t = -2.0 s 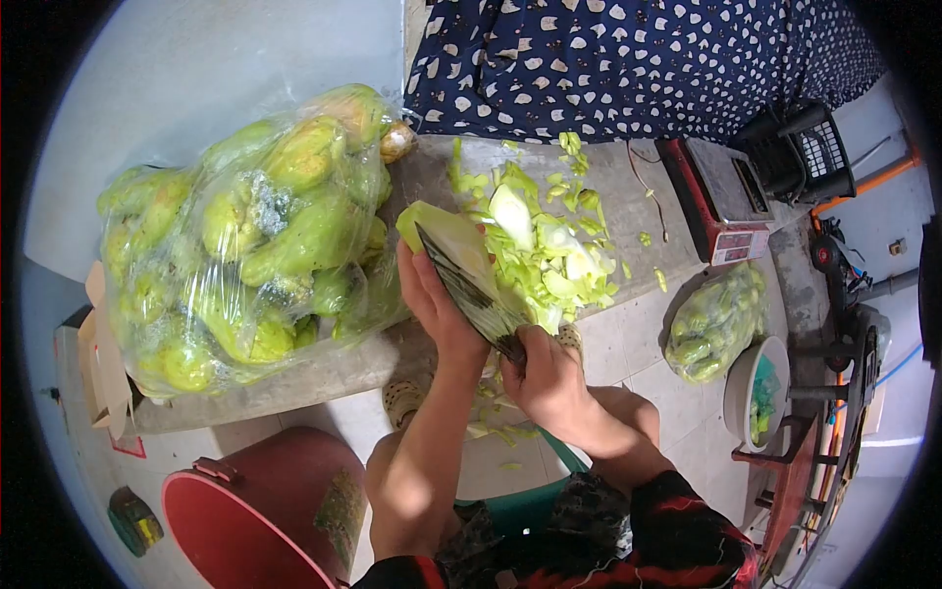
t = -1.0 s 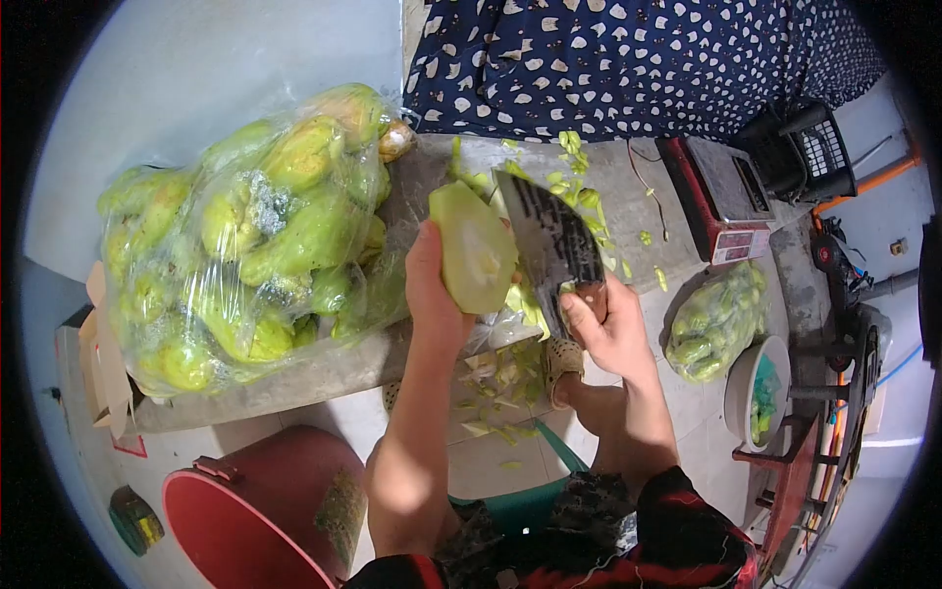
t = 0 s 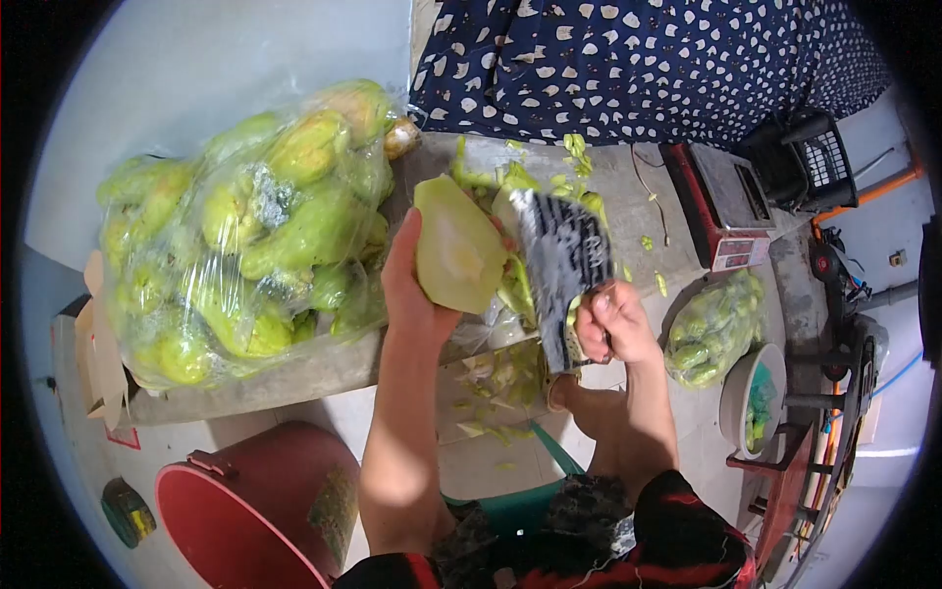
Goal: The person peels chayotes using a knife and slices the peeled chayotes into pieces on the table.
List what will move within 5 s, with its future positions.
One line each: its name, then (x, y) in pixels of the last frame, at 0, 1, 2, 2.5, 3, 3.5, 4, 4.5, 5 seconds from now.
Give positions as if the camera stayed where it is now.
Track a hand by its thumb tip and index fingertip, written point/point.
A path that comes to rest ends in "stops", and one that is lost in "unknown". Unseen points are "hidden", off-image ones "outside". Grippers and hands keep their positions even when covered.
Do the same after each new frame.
cleaver knife with patterned blade: (567, 265) (552, 271) (559, 262) (487, 297) (489, 281) (569, 240) (615, 223) (565, 265) (550, 306)
peeled chayote half: (458, 246) (487, 267) (474, 242) (448, 234) (477, 243) (476, 246) (477, 248) (500, 247) (518, 256)
left hand: (405, 214)/(465, 195) (454, 236)/(493, 217) (453, 223)/(462, 207) (405, 242)/(427, 202) (434, 250)/(457, 216) (427, 229)/(470, 203) (418, 222)/(476, 197) (524, 263)/(501, 219) (529, 285)/(518, 230)
right hand: (598, 299)/(598, 332) (573, 306)/(580, 350) (576, 317)/(578, 346) (522, 360)/(534, 343) (520, 343)/(534, 331) (563, 298)/(574, 300) (599, 269)/(604, 270) (583, 296)/(594, 291) (582, 313)/(593, 314)

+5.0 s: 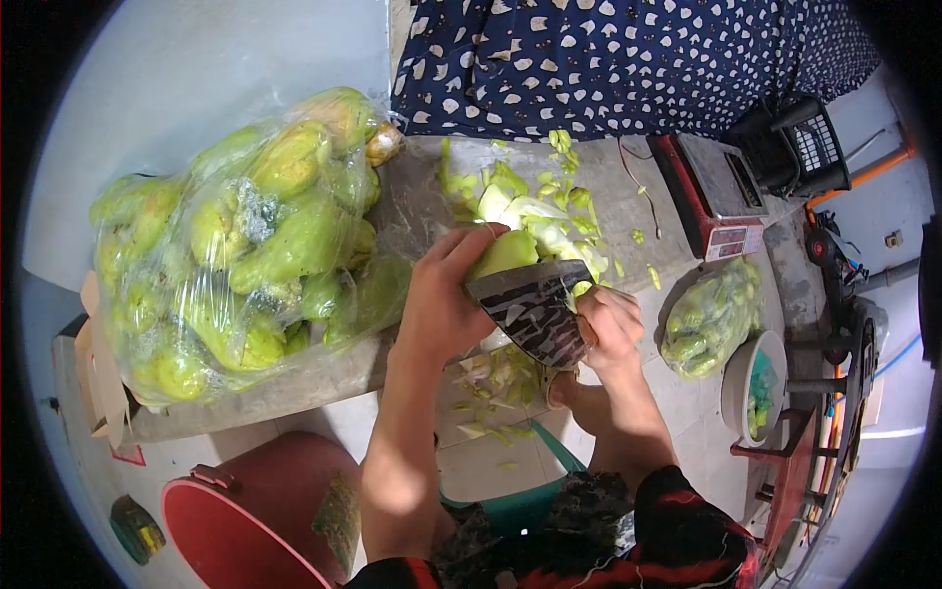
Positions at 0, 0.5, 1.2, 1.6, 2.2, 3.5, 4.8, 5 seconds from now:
cleaver knife with patterned blade: (537, 306) (549, 261) (571, 241) (576, 231) (532, 318) (546, 245) (566, 259) (565, 256)
peeled chayote half: (502, 258) (491, 269) (471, 274) (495, 275) (473, 261) (451, 260) (482, 261) (483, 259)
left hand: (514, 287)/(501, 231) (515, 286)/(495, 225) (422, 234)/(481, 202) (444, 227)/(506, 210) (424, 240)/(467, 222) (397, 237)/(440, 210) (489, 291)/(473, 201) (495, 287)/(470, 196)
right hand: (570, 312)/(582, 312) (574, 286)/(581, 285) (570, 273)/(587, 280) (571, 268)/(588, 277) (562, 310)/(570, 312) (560, 282)/(570, 282) (586, 296)/(601, 298) (586, 293)/(601, 296)

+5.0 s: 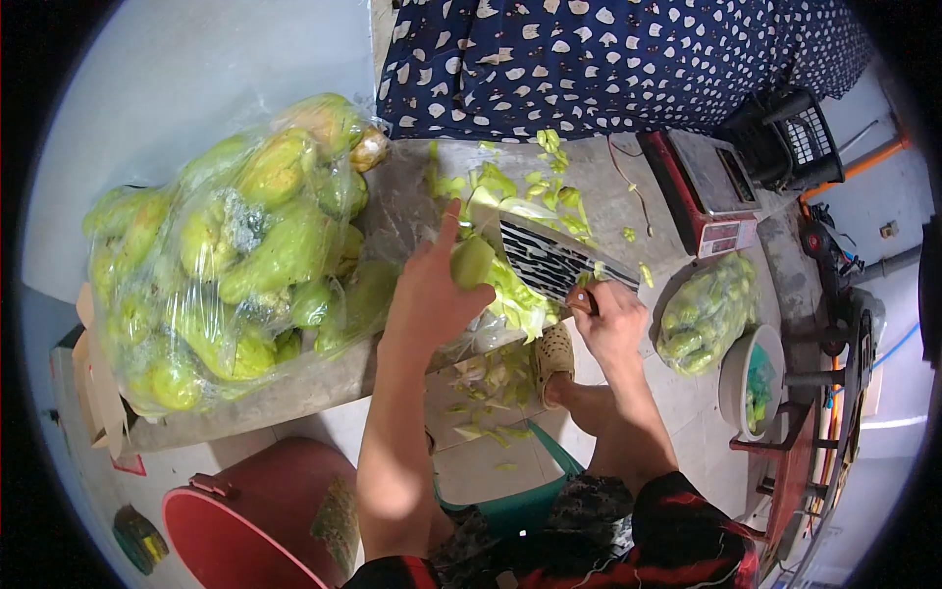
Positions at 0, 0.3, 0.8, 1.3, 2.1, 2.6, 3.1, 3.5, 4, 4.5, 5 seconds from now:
cleaver knife with patterned blade: (553, 258) (558, 250) (557, 248) (577, 235) (586, 224) (588, 223) (591, 221) (589, 221) (588, 222) (590, 222) (601, 243)
peeled chayote half: (469, 264) (477, 268) (482, 271) (466, 276) (161, 411) hidden hidden hidden hidden hidden hidden
large whole green chayote: (280, 252) (280, 252) (280, 252) (280, 252) (280, 252) (280, 252) (280, 252) (309, 243) (323, 244) (399, 220) (428, 179)
left hand: (482, 291)/(455, 200) (485, 297)/(463, 201) (493, 302)/(470, 205) (481, 257)/(466, 223) (120, 430)/(125, 387) (277, 549)/(289, 539) (323, 411)/(319, 385) (316, 275)/(312, 214) (302, 283)/(275, 222) (380, 257)/(379, 198) (443, 212)/(401, 156)
right hand: (576, 295)/(590, 297) (574, 295)/(598, 282) (580, 293)/(620, 252) (586, 283)/(603, 263) (584, 266)/(596, 264) (587, 264)/(600, 261) (590, 265)/(602, 261) (590, 266)/(603, 264) (585, 266)/(599, 264) (587, 266)/(599, 265) (592, 274)/(606, 280)

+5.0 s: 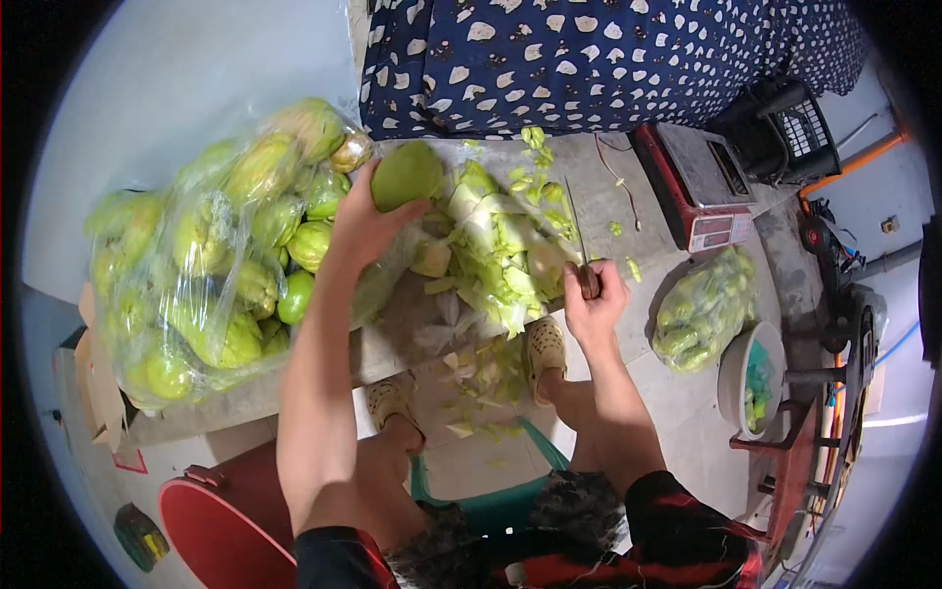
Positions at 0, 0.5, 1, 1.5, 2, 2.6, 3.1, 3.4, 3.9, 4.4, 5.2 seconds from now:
cleaver knife with patterned blade: (577, 236) (525, 318) (502, 342) (509, 300) (520, 270) (556, 215) (512, 276) (490, 317) (486, 326) (479, 331) (487, 317)
large whole green chayote: (405, 177) (485, 253) (483, 257) (454, 253) (448, 260) (418, 236) (425, 252) (450, 255) (463, 255) (461, 257) (452, 252)
left hand: (419, 209)/(378, 156) (515, 290)/(459, 222) (509, 290)/(453, 219) (482, 283)/(425, 216) (483, 295)/(426, 223) (396, 263)/(378, 210) (443, 284)/(403, 224) (472, 283)/(417, 216) (476, 283)/(426, 220) (463, 297)/(419, 224) (475, 286)/(416, 220)
right hand: (568, 267)/(583, 273) (540, 319)/(559, 324) (523, 337)/(538, 332) (533, 311)/(545, 312) (536, 305)/(549, 297) (556, 266)/(568, 280) (521, 301)/(542, 300) (519, 317)/(531, 318) (515, 327)/(529, 323) (516, 332)/(529, 330) (508, 328)/(524, 320)

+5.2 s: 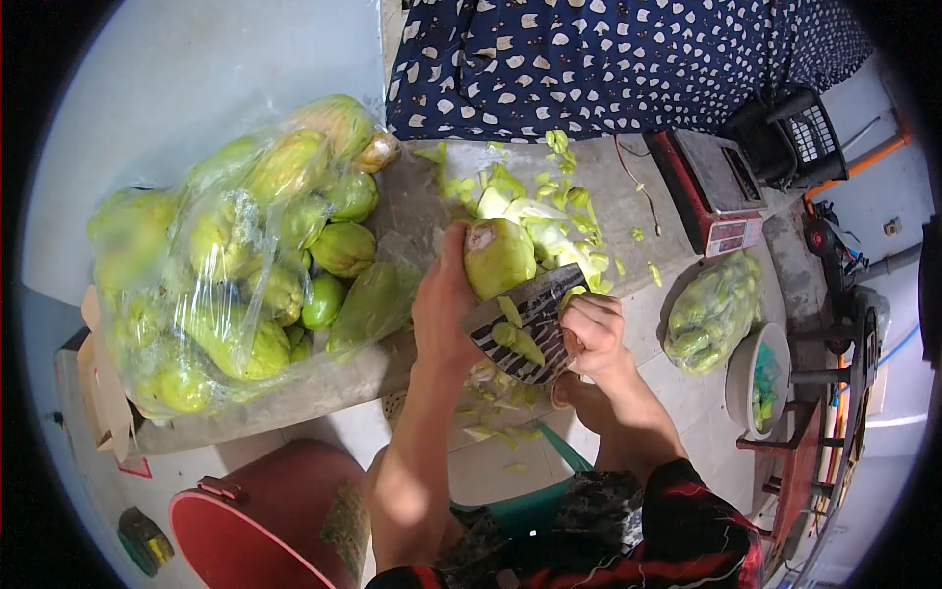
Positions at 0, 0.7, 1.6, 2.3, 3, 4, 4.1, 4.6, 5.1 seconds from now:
cleaver knife with patterned blade: (530, 324) (569, 244) (572, 264) (568, 245) (559, 243) (544, 244) (543, 245) (541, 245) (573, 229)
large whole green chayote: (497, 258) (493, 263) (516, 297) (534, 315) (531, 314) (534, 317) (534, 317) (532, 316) (523, 273)
left hand: (522, 293)/(461, 225) (507, 298)/(461, 226) (490, 304)/(524, 226) (514, 325)/(555, 247) (513, 329)/(550, 248) (517, 330)/(554, 250) (517, 331)/(555, 250) (515, 331)/(549, 248) (541, 317)/(476, 214)
right hand: (551, 334)/(568, 327) (563, 290)/(586, 294) (586, 294)/(590, 285) (583, 288)/(594, 266) (584, 288)/(599, 233) (576, 295)/(576, 248) (574, 295)/(573, 248) (574, 297)/(575, 252) (586, 283)/(594, 240)

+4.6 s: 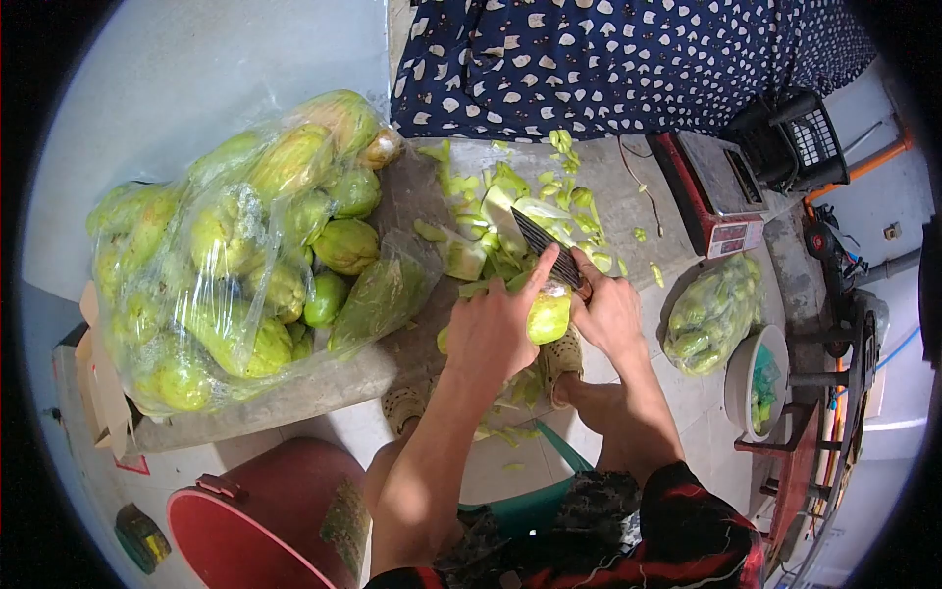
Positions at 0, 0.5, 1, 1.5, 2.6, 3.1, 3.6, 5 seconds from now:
cleaver knife with patterned blade: (546, 244) (578, 229) (570, 232) (534, 303) (573, 228) (531, 297) (541, 275) (532, 301)
large whole green chayote: (537, 315) (529, 272) (454, 250) (499, 249) (501, 252) (495, 243) (506, 252) (500, 245)
left hand: (519, 331)/(555, 248) (547, 317)/(482, 212) (452, 272)/(418, 231) (530, 303)/(476, 234) (521, 302)/(484, 238) (514, 292)/(476, 228) (527, 296)/(487, 230) (519, 289)/(486, 224)
right hand: (579, 297)/(579, 252) (591, 283)/(599, 241) (587, 288)/(594, 250) (558, 311)/(560, 274) (593, 272)/(592, 243) (562, 303)/(554, 273) (575, 293)/(563, 257) (561, 304)/(556, 275)

